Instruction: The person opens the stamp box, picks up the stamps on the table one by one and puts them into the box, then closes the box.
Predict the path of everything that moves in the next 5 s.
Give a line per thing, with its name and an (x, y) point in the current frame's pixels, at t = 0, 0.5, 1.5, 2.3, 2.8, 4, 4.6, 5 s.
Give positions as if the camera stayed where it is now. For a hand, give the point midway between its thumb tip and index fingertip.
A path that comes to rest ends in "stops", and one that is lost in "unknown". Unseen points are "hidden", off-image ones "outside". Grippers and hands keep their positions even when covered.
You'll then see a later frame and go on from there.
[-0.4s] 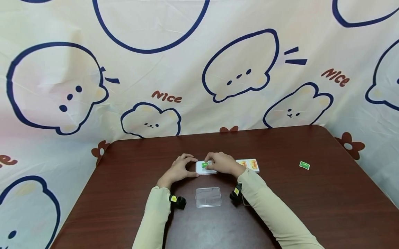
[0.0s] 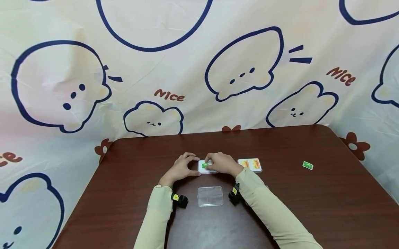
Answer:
right hand: (201, 165) (201, 165) (234, 153) (294, 153) (303, 161) (303, 165) (302, 165) (296, 162)

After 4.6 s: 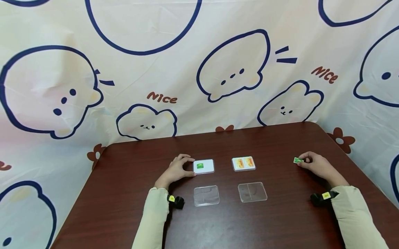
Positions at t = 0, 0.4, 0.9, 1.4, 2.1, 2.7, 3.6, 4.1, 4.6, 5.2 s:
green stamp: (299, 160) (292, 158) (272, 152) (245, 153) (218, 159) (210, 163) stops
right hand: (293, 161) (288, 158) (269, 153) (243, 154) (214, 160) (205, 164) (203, 165) (203, 164) (206, 169) (208, 188)

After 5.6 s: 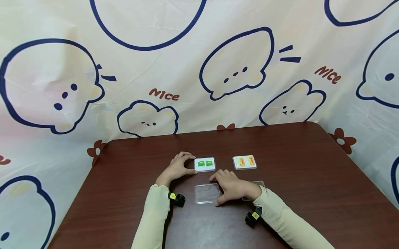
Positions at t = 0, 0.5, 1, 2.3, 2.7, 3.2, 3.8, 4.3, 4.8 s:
clear plastic lid: (207, 194) (207, 194) (208, 193) (205, 166) stops
right hand: (209, 193) (209, 194) (210, 192) (207, 166) (206, 164) stops

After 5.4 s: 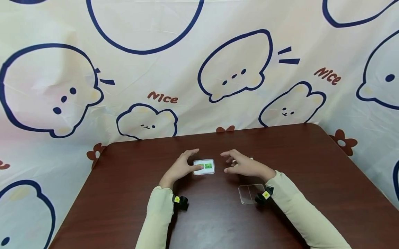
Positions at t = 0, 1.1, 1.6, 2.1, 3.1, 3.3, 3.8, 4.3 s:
clear plastic lid: (252, 194) (252, 194) (254, 193) (254, 193) (251, 169) (249, 164) (246, 163) hidden
left hand: (198, 158) (235, 161) stops
right hand: (219, 162) (253, 190) (254, 193) (254, 193) (253, 170) (252, 166) (248, 164) unknown

